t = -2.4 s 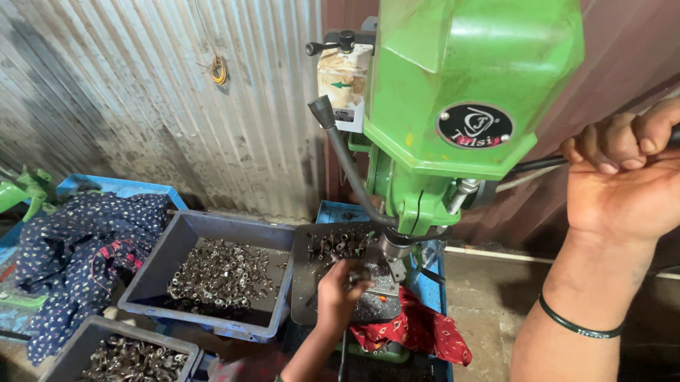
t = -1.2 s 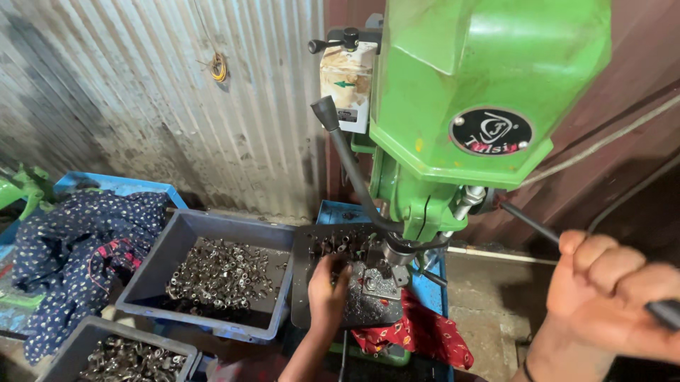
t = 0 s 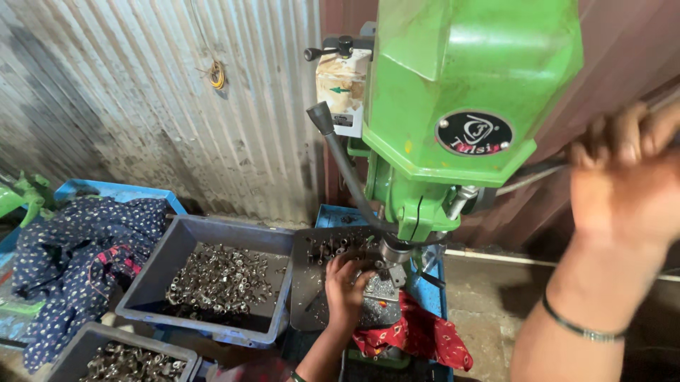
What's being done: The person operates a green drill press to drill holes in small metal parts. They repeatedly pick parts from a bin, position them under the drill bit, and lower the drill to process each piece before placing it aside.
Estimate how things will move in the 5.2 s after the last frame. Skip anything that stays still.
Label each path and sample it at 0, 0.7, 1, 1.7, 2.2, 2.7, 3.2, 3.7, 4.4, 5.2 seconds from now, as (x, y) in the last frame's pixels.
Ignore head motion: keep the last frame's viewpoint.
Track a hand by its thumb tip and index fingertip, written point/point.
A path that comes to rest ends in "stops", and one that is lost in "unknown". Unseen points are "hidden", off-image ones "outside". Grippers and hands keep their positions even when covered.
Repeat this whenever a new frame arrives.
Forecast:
black drill press feed lever: (579, 157) (559, 255) (577, 223) (580, 173) (575, 178) stops
handful of small metal parts: (335, 248) (335, 248) (335, 248) (331, 244) (299, 257) hidden hidden hidden hidden hidden
left hand: (375, 271)/(369, 259) (355, 264)/(345, 252) (371, 270)/(364, 254) (369, 240)/(365, 218) (324, 255)/(317, 235) (325, 268)/(318, 253) (339, 272)/(333, 259) (331, 265)/(323, 253) (332, 267)/(326, 262) (335, 276)/(329, 264)
right hand: outside/(635, 177) (667, 344)/(599, 312) outside/(632, 261) (672, 165)/(648, 203) (661, 165)/(644, 210) (640, 160)/(635, 199) (654, 167)/(643, 208) (660, 171)/(645, 209) (656, 180)/(646, 218) (654, 180)/(646, 215)

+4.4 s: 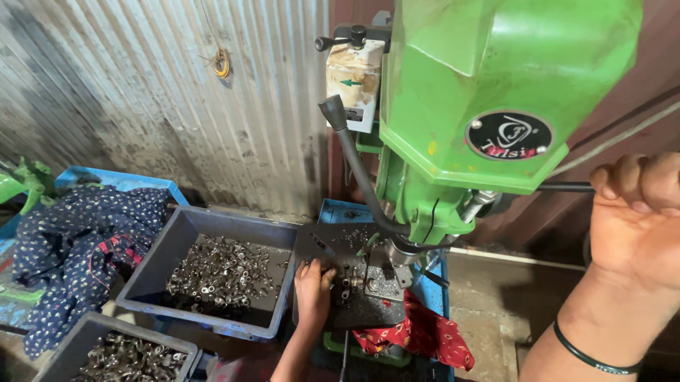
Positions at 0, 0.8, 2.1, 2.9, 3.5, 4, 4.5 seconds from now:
black drill press feed lever: (599, 188) (597, 183) (598, 202) (591, 201) (597, 144) (589, 174) (594, 144)
small metal ring part: hidden hidden hidden hidden (368, 264) (382, 267) (382, 263)
left hand: (335, 263)/(329, 258) (338, 273)/(332, 260) (386, 268)/(378, 255) (337, 241)/(332, 224) (365, 270)/(363, 257) (382, 273)/(375, 262) (383, 266)/(379, 256)
right hand: outside/(668, 225) (679, 187)/(667, 222) outside/(653, 251) outside/(658, 241) outside/(656, 158) outside/(660, 196) outside/(658, 154)

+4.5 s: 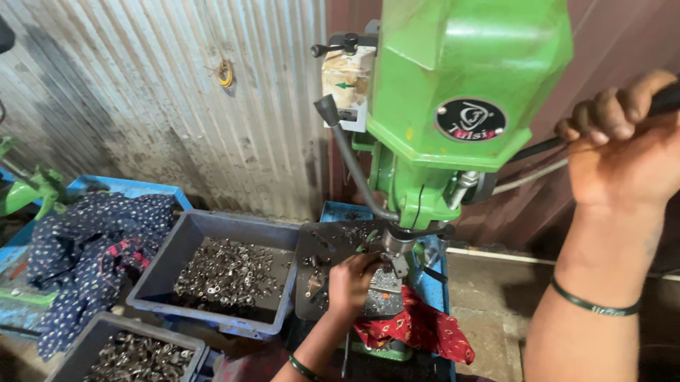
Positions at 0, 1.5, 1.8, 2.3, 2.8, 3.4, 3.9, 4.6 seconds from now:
black drill press feed lever: (574, 137) (579, 155) (578, 155) (580, 156) (577, 181) (563, 244) (585, 150) (578, 186)
small metal ring part: hidden hidden (308, 255) (378, 257) (379, 260) (378, 255) hidden hidden
left hand: (382, 262)/(379, 252) (326, 262)/(322, 249) (321, 253)/(313, 232) (388, 252)/(375, 244) (387, 263)/(381, 249) (379, 253)/(375, 250) (372, 260)/(364, 256) (382, 261)/(377, 250)
right hand: (677, 101)/(633, 144) (649, 130)/(636, 166) (673, 118)/(656, 171) outside/(642, 177) outside/(642, 213) (665, 318)/(611, 300) (670, 119)/(655, 157) outside/(656, 214)

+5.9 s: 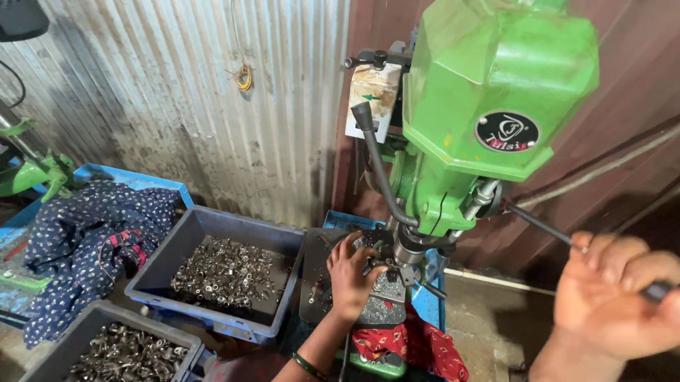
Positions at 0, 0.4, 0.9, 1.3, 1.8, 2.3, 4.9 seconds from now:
black drill press feed lever: (579, 247) (567, 264) (571, 263) (589, 188) hidden hidden hidden
left hand: (390, 266)/(378, 248) (372, 264)/(364, 245) (375, 271)/(366, 253) (383, 263)/(379, 248) (208, 324)/(159, 313) outside (233, 336)/(221, 321)
right hand: (661, 289)/(610, 294) (647, 328)/(593, 320) (650, 323)/(594, 317) outside/(651, 209) (459, 223)/(458, 242) (390, 235)/(391, 252) unknown

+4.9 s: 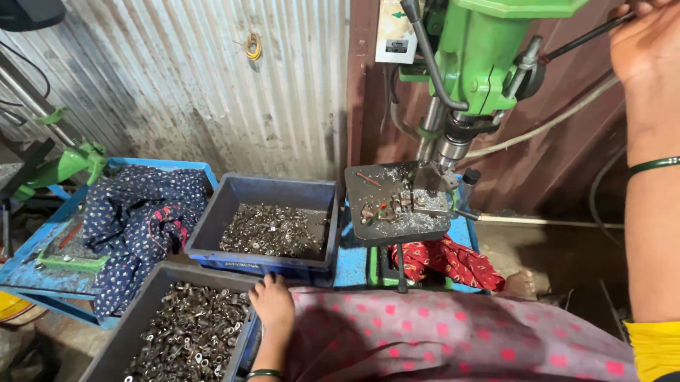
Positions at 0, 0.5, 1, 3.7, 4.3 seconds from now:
black drill press feed lever: hidden hidden (604, 31) (603, 79) (609, 63)
left hand: (297, 265)/(283, 255) (423, 347)/(421, 307) (396, 313)/(391, 300) (376, 222)/(366, 209) (429, 198)/(417, 176)

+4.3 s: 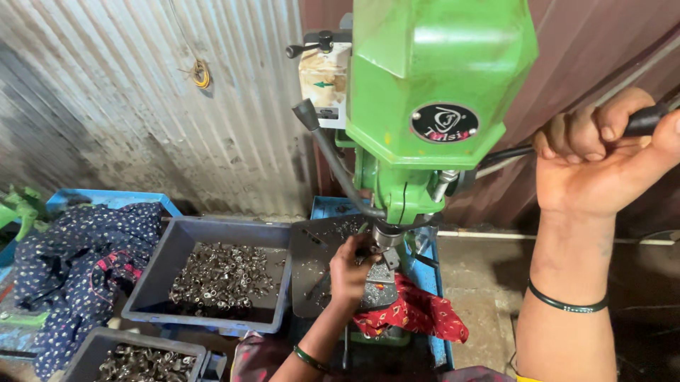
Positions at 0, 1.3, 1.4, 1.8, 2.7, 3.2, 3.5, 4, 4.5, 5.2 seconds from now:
black drill press feed lever: (558, 142) (550, 115) (552, 114) (546, 115) (541, 198) (535, 232) (553, 175) (551, 120) stops
small metal ring part: hidden hidden hidden hidden hidden hidden hidden hidden (334, 252) (374, 249)
left hand: (382, 254)/(370, 229) (363, 238)/(363, 248) (368, 240)/(370, 254) (361, 250)/(357, 241) (367, 254)/(365, 244) (371, 254)/(368, 246) (372, 252)/(369, 244) (340, 261)/(326, 244) (342, 245)/(334, 235) (383, 246)/(364, 232)
right hand: outside/(615, 149) outside/(598, 121) outside/(590, 111) (663, 74)/(584, 116) (656, 240)/(576, 238) (635, 294)/(568, 274) (675, 172)/(597, 204) (661, 78)/(600, 115) (670, 84)/(592, 130) (668, 83)/(588, 130)

